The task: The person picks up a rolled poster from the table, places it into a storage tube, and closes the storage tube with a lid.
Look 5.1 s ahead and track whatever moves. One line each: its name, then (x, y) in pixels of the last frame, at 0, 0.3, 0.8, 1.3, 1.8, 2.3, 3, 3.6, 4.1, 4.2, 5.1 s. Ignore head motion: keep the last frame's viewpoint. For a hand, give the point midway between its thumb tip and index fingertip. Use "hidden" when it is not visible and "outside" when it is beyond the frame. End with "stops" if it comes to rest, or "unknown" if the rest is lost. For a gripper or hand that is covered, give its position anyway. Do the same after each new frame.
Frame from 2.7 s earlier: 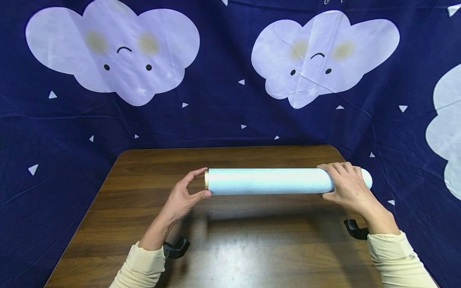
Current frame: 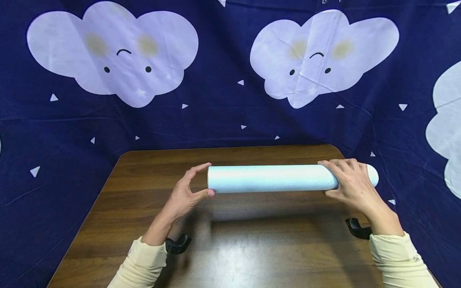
light blue storage tube: (293, 178) (292, 178) (286, 180) (278, 182) (272, 185) (265, 187) (260, 192) (256, 194) (254, 195) stops
left hand: (213, 179) (212, 179) (218, 183) (215, 186) (214, 188) (212, 190) (210, 194) (208, 196) (206, 197) stops
right hand: (325, 177) (324, 178) (319, 179) (310, 181) (302, 184) (295, 188) (289, 191) (285, 194) (282, 196) stops

